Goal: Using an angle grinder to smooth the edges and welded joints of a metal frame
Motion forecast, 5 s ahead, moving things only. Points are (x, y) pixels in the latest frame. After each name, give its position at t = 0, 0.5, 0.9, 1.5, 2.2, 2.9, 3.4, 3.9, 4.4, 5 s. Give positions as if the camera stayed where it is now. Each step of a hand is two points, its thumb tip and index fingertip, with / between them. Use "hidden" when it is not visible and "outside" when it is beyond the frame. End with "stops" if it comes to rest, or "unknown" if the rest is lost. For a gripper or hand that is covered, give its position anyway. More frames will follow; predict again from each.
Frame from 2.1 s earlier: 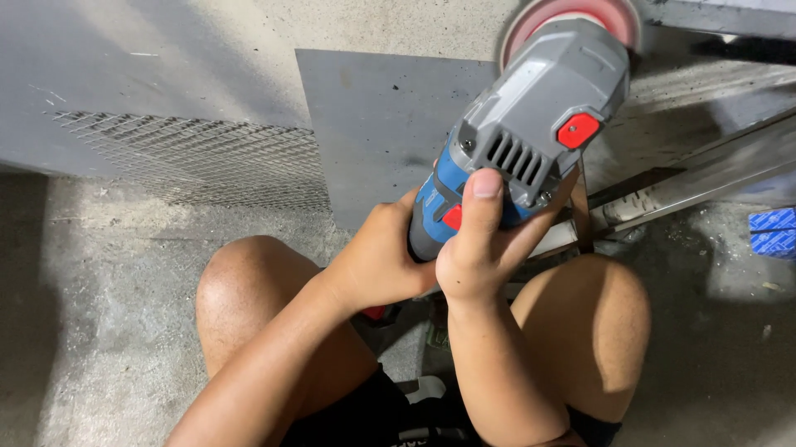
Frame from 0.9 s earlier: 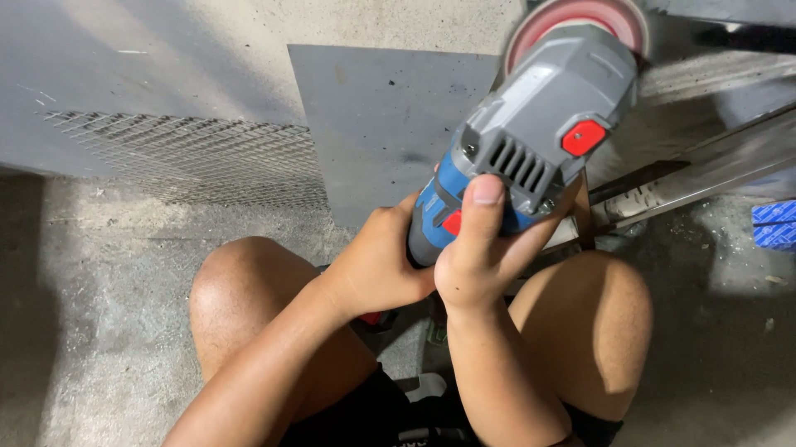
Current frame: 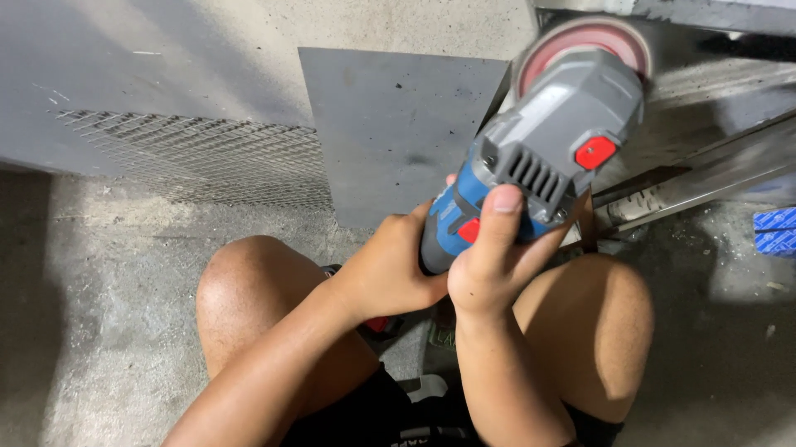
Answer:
blue and gray angle grinder: (500, 189) (493, 181) (493, 181) (504, 223) (513, 229) (500, 230) (501, 224) (504, 216) (508, 223) (510, 207)
left hand: (452, 276)/(449, 228) (449, 275)/(453, 222) (452, 274)/(454, 221) (447, 297)/(435, 248) (454, 333)/(434, 292) (456, 310)/(445, 286) (456, 308)/(449, 277) (460, 303)/(454, 268) (464, 310)/(451, 280) (468, 300)/(456, 271)
right hand: (501, 201)/(567, 148) (494, 196)/(563, 146) (493, 196)/(566, 146) (509, 227)/(500, 190) (550, 243)/(513, 197) (510, 241)/(542, 179) (516, 237)/(516, 184) (524, 225)/(539, 155) (539, 224)/(519, 174) (543, 211)/(527, 155)

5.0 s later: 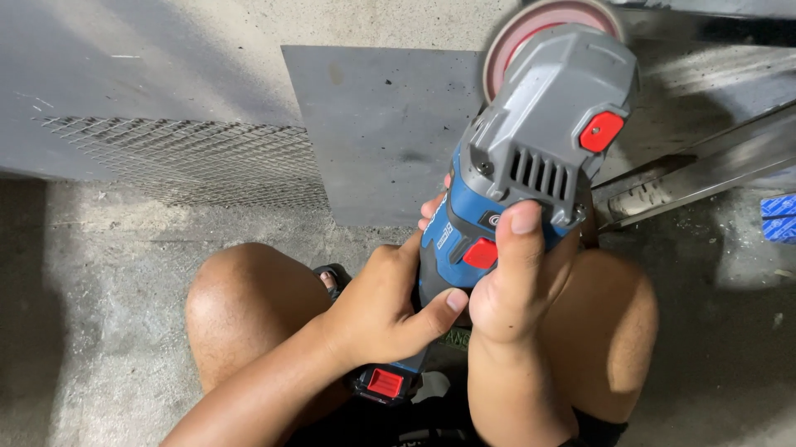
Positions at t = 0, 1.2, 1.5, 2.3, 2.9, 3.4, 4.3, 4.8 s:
blue and gray angle grinder: (493, 206) (489, 208) (490, 211) (484, 200) (480, 218) (554, 273) (595, 379) (612, 351)
left hand: (453, 303)/(442, 273) (453, 300)/(447, 260) (455, 301)/(449, 263) (448, 288)/(449, 244) (443, 313)/(446, 262) (500, 364)/(494, 305) (464, 388)/(460, 388) (489, 369)/(496, 347)
right hand: (522, 211)/(508, 152) (508, 216)/(512, 160) (512, 217)/(527, 152) (497, 204)/(522, 145) (488, 230)/(533, 145) (599, 288)/(549, 221) unknown

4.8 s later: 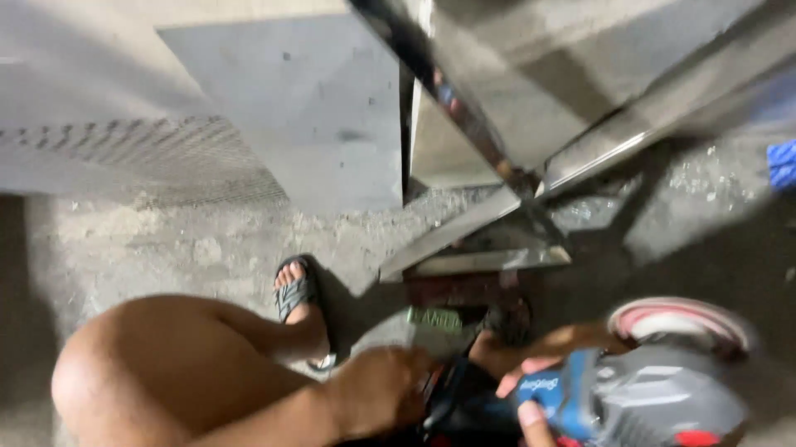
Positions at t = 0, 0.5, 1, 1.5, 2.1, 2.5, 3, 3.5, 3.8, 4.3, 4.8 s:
blue and gray angle grinder: (575, 397) (643, 365) (615, 377) (554, 362) (398, 304) (380, 305) (363, 313) (353, 315) (356, 313) (376, 311) (374, 313)
green polishing compound block: (434, 319) (434, 319) (428, 310) (387, 390) (149, 354) (160, 335) (144, 336) (157, 328) (180, 318) (171, 311) (168, 318)
left hand: (414, 407)/(428, 375) (397, 320)/(404, 310) (421, 301)/(422, 288) (375, 364)/(366, 356) (303, 295)/(278, 257) (303, 288)/(281, 251) (307, 288)/(279, 255) (314, 286)/(286, 254) (315, 285)/(289, 254) (307, 275)/(289, 232) (309, 273)/(286, 236)
right hand: (527, 409)/(534, 367) (638, 414)/(604, 324) (622, 428)/(575, 358) (556, 407)/(513, 356) (455, 335)/(397, 358) (407, 301)/(366, 319) (388, 309)/(348, 316) (379, 298)/(340, 345) (383, 292)/(338, 347) (405, 310)/(363, 310) (402, 313)/(360, 317)

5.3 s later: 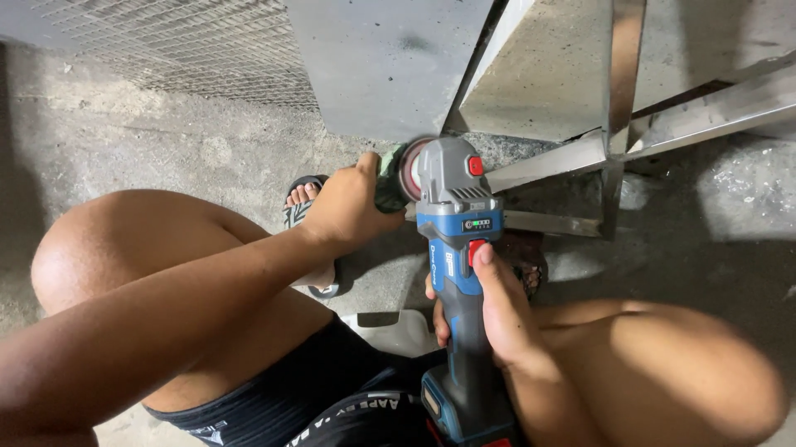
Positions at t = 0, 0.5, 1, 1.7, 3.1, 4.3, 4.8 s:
blue and gray angle grinder: (459, 247) (467, 241) (460, 241) (472, 241) (525, 249) (536, 125) (520, 110)
green polishing compound block: (389, 180) (395, 184) (395, 188) (381, 200) (383, 253) stops
left hand: (402, 211)/(374, 178) (409, 216)/(376, 182) (415, 221)/(378, 184) (392, 232)/(356, 198) (378, 208)/(373, 207) (398, 253)/(451, 61) (400, 220)/(451, 64)
right hand: (490, 238)/(434, 277) (498, 231)/(442, 274) (490, 228)/(433, 281) (508, 232)/(440, 280) (580, 266)/(490, 249) (542, 151)/(528, 79) (520, 147)/(541, 95)

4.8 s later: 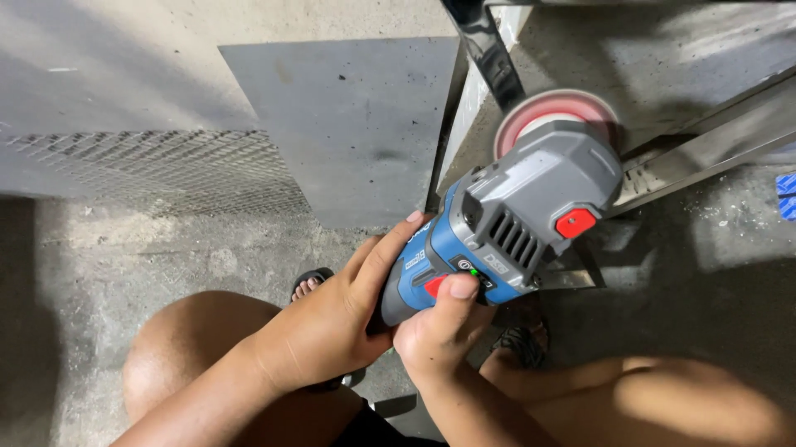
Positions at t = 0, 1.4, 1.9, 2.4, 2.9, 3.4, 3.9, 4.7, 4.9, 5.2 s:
blue and gray angle grinder: (468, 243) (467, 200) (473, 204) (465, 205) (456, 203) (449, 194) (466, 206) (474, 201) (469, 200) (498, 238)
left hand: (391, 335)/(410, 216) (388, 312)/(389, 179) (376, 313)/(391, 182) (371, 314)/(389, 182) (367, 314)/(384, 185) (364, 308)/(378, 178) (375, 311)/(396, 185) (375, 304)/(403, 179) (373, 305)/(398, 185) (395, 324)/(434, 212)
right hand: (468, 285)/(482, 226) (482, 253)/(467, 180) (483, 257)/(473, 180) (472, 253)/(463, 182) (463, 254)/(459, 180) (457, 245)/(448, 182) (480, 246)/(452, 194) (496, 245)/(469, 180) (486, 249)/(467, 181) (521, 277)/(499, 212)

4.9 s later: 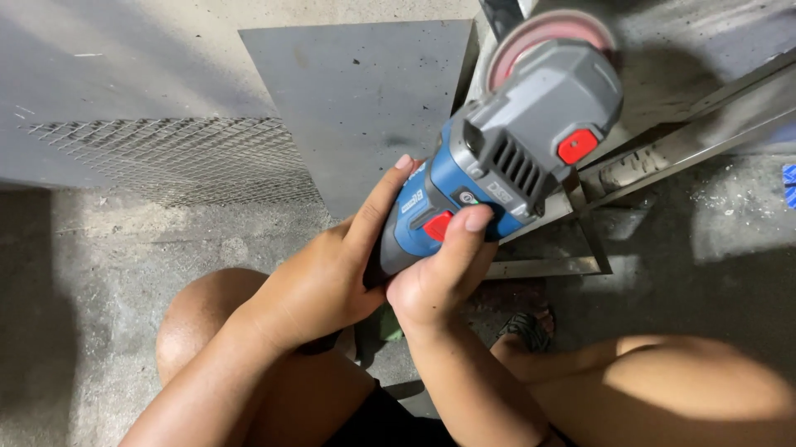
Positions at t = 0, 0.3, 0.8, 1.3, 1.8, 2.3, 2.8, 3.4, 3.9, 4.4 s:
blue and gray angle grinder: (468, 178) (497, 216) (482, 194) (479, 199) (486, 215) (483, 200) (486, 205) (475, 173) (488, 199) (465, 168)
left hand: (372, 286)/(396, 164) (395, 305)/(433, 192) (392, 289)/(414, 171) (386, 291)/(412, 178) (386, 303)/(421, 193) (389, 297)/(416, 183) (397, 300)/(422, 191) (397, 282)/(397, 162) (398, 293)/(421, 184) (392, 284)/(392, 160)
right hand: (485, 223)/(466, 158) (520, 254)/(498, 191) (501, 234)/(481, 166) (487, 236)/(456, 194) (501, 262)/(469, 207) (489, 243)/(481, 193) (493, 238)/(473, 201) (479, 216)/(474, 160) (503, 229)/(481, 172) (467, 207)/(467, 145)

